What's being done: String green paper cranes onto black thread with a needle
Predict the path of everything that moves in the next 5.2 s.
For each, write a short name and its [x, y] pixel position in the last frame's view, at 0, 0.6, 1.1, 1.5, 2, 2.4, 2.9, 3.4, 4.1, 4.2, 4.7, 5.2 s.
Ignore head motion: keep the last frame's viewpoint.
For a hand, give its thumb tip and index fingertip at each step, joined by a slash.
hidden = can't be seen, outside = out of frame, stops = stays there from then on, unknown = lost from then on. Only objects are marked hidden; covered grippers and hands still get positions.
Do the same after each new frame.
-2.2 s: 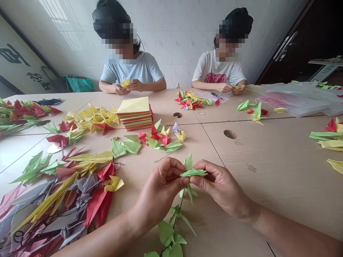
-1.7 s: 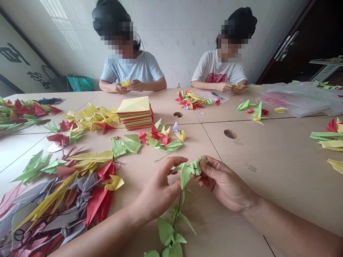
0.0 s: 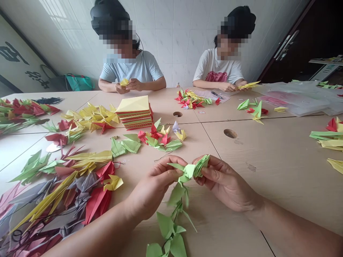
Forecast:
string of green paper cranes on black thread: [182, 189] [179, 195] [183, 187] [179, 193] [182, 191] [184, 183] [181, 187] [179, 189] [178, 192] [177, 192] [176, 194] [179, 191]
left hand: [184, 169]/[186, 165] [186, 169]/[181, 162] [190, 181]/[186, 156] [184, 169]/[180, 152] [182, 167]/[178, 148] [185, 183]/[183, 156] [184, 168]/[180, 161] [185, 169]/[180, 167] [187, 171]/[183, 170] [185, 170]/[183, 167] [187, 168]/[184, 166] [187, 172]/[184, 160]
right hand: [200, 166]/[199, 169] [194, 185]/[193, 186] [192, 173]/[192, 175] [189, 184]/[189, 177] [190, 176]/[187, 179] [194, 166]/[193, 172] [199, 157]/[198, 163] [193, 173]/[194, 178] [197, 166]/[195, 172] [197, 165]/[196, 171] [195, 181]/[191, 184] [197, 172]/[195, 176]

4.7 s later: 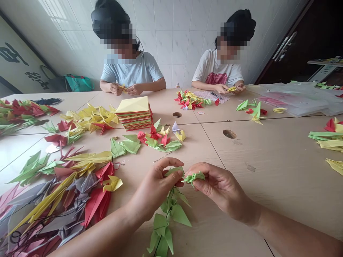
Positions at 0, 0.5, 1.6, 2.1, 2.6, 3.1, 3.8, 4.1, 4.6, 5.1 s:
string of green paper cranes on black thread: [176, 194] [179, 191] [177, 193] [176, 194] [179, 197] [182, 194] [186, 187] [185, 193] [184, 187] [184, 184]
left hand: [186, 169]/[183, 167] [186, 173]/[183, 161] [177, 175]/[181, 163] [186, 167]/[191, 168] [192, 177]/[191, 173] [184, 165]/[191, 169] [184, 177]/[184, 162] [183, 180]/[183, 157] [182, 180]/[185, 163] [184, 166]/[186, 166]
right hand: [194, 181]/[190, 184] [196, 173]/[194, 177] [194, 171]/[190, 173] [190, 180]/[187, 181] [186, 176]/[181, 166] [194, 167]/[193, 177] [195, 169]/[193, 176] [191, 181]/[189, 189] [197, 163]/[193, 168] [196, 165]/[190, 169]

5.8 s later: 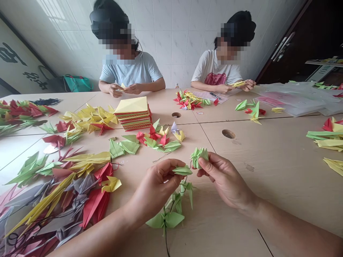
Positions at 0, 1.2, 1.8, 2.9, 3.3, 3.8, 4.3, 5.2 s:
string of green paper cranes on black thread: [183, 184] [181, 191] [178, 188] [180, 181] [179, 184] [180, 190] [181, 187] [188, 180]
left hand: [187, 175]/[187, 169] [183, 165]/[185, 172] [181, 164]/[180, 171] [177, 162]/[179, 157] [185, 171]/[184, 167] [186, 173]/[182, 166] [187, 174]/[179, 155] [187, 177]/[188, 180]
right hand: [198, 157]/[196, 165] [189, 175]/[182, 173] [188, 180]/[182, 178] [195, 171]/[191, 175] [188, 183]/[185, 177] [185, 183]/[177, 168] [185, 179]/[181, 175] [194, 163]/[193, 168]

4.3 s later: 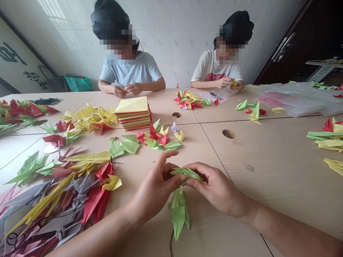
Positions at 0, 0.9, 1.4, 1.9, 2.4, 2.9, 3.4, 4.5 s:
string of green paper cranes on black thread: [181, 187] [188, 180] [184, 184] [185, 180] [187, 174] [184, 179] [186, 177] [190, 169]
left hand: [187, 174]/[179, 155] [187, 177]/[188, 180] [185, 178]/[182, 177] [185, 182]/[189, 177] [185, 173]/[185, 167] [182, 177]/[184, 168] [182, 175]/[180, 157] [178, 179]/[174, 176]
right hand: [185, 179]/[182, 175] [195, 163]/[193, 168] [190, 182]/[189, 181] [190, 174]/[191, 175] [192, 168]/[193, 171] [187, 178]/[185, 172] [189, 175]/[189, 179] [193, 165]/[190, 171]

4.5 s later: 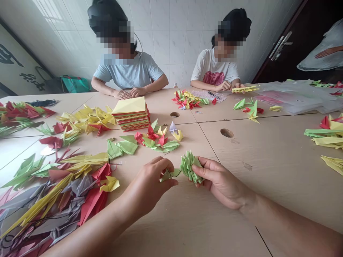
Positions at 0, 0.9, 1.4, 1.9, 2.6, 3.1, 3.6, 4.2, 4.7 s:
string of green paper cranes on black thread: [188, 168] [187, 168] [186, 170] [184, 173] [187, 169] [188, 175] [186, 167] [183, 169] [186, 178]
left hand: [176, 179]/[172, 176] [173, 174]/[181, 172] [178, 166]/[173, 157] [178, 167]/[179, 158] [184, 170]/[183, 172] [186, 173]/[177, 178] [192, 175]/[200, 170] [178, 163]/[190, 160] [178, 169]/[192, 161]
right hand: [190, 165]/[187, 171] [190, 165]/[188, 172] [188, 170]/[186, 175] [186, 175]/[184, 178] [187, 167]/[184, 171] [185, 174]/[189, 183] [184, 170]/[187, 176] [181, 169]/[178, 163] [183, 191]/[178, 174]

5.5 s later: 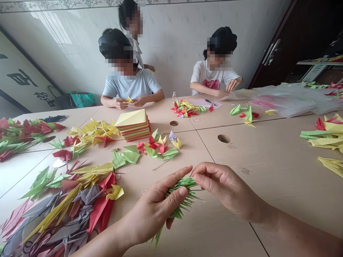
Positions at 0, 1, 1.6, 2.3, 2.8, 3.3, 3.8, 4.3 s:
string of green paper cranes on black thread: [179, 196] [176, 192] [174, 188] [173, 188] [176, 193] [175, 193] [176, 194] [174, 190]
left hand: [187, 187]/[189, 168] [181, 175]/[187, 173] [176, 170]/[178, 167] [174, 173]/[176, 165] [179, 176]/[183, 178] [178, 177]/[185, 175] [179, 179]/[183, 174] [173, 174]/[176, 173]
right hand: [194, 174]/[195, 187] [195, 174]/[191, 177] [203, 166]/[199, 169] [214, 170]/[209, 168] [201, 183]/[195, 173] [195, 187]/[188, 179] [206, 171]/[200, 174] [221, 159]/[213, 159]

